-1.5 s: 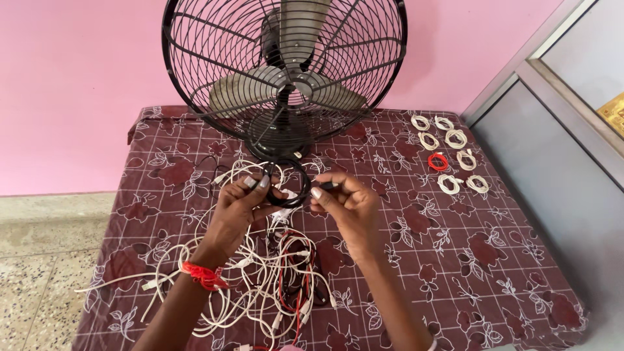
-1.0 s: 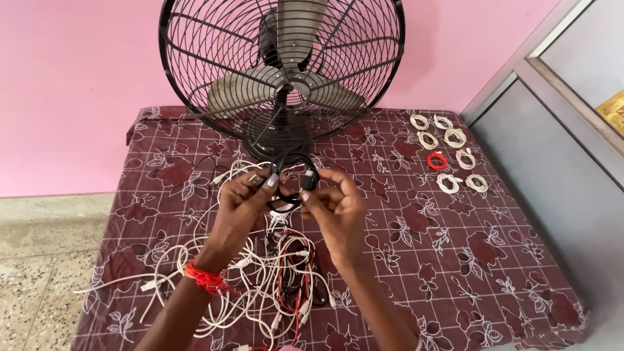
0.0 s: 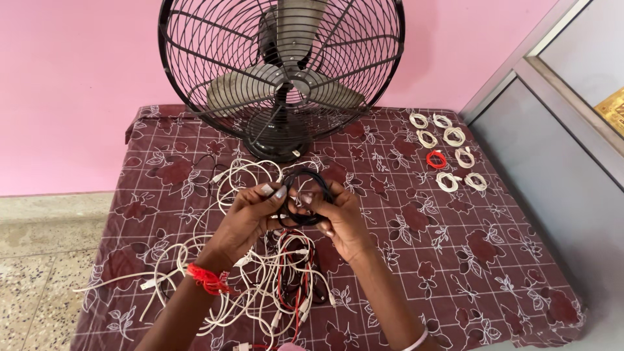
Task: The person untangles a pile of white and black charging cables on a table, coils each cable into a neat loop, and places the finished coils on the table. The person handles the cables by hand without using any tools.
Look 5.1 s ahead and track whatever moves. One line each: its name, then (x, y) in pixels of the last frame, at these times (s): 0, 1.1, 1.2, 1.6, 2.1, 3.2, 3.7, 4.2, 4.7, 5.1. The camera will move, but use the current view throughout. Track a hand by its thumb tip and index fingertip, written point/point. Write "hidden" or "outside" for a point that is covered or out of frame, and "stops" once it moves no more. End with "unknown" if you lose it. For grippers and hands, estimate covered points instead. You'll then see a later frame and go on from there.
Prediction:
black charging cable: (305, 198) (303, 199) (305, 199) (307, 185) (300, 190) (298, 217) (297, 214) (298, 211) (290, 211) (295, 215)
left hand: (282, 192)/(292, 196) (275, 189)/(282, 196) (277, 192)/(286, 196) (282, 185)/(291, 188) (276, 185)/(288, 189) (290, 204)/(294, 217) (288, 199)/(295, 209) (292, 206)/(299, 206) (284, 201)/(292, 208) (291, 209)/(296, 214)
right hand: (307, 197)/(309, 194) (327, 199)/(309, 190) (331, 204)/(316, 194) (341, 177)/(339, 177) (325, 195)/(331, 168) (320, 212)/(309, 203) (321, 210)/(306, 205) (317, 211)/(300, 206) (308, 217)/(294, 205) (311, 221)/(310, 209)

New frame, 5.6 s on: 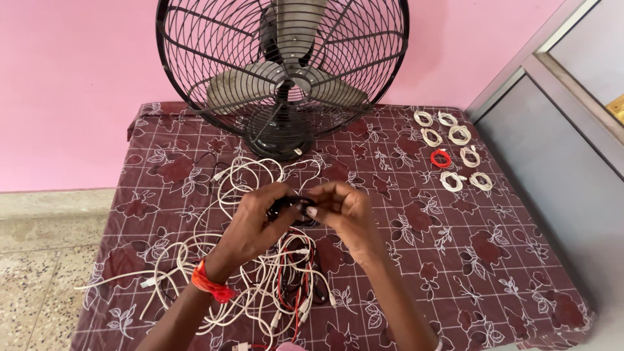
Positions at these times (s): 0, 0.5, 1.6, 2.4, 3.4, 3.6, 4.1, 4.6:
black charging cable: (293, 211) (295, 214) (308, 204) (327, 205) (445, 201) (465, 205) (480, 220) (475, 214)
left hand: (291, 208)/(295, 208) (291, 201)/(298, 193) (293, 215)/(296, 209) (304, 198)/(307, 201) (421, 197)/(424, 200) (443, 203)/(443, 204) (460, 221)/(461, 222) (464, 219)/(464, 223)
right hand: (310, 213)/(309, 201) (311, 200)/(306, 199) (325, 205)/(326, 195) (345, 211)/(343, 200) (479, 205)/(458, 203) (495, 208)/(475, 207) (503, 218)/(489, 217) (491, 208)/(481, 210)

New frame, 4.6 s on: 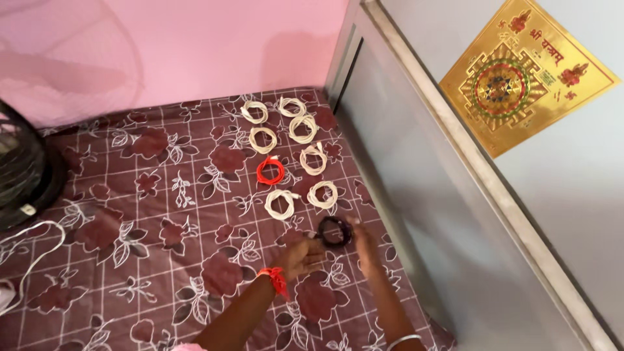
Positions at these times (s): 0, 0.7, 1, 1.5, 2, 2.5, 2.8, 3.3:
left hand: (319, 241)/(325, 243) (308, 253)/(301, 226) (260, 247)/(259, 236) (85, 271)/(117, 247) outside outside outside outside
right hand: (354, 221)/(348, 221) (333, 231)/(359, 210) (324, 231)/(335, 220) (218, 249)/(213, 236) outside/(25, 299) outside/(36, 342) outside outside

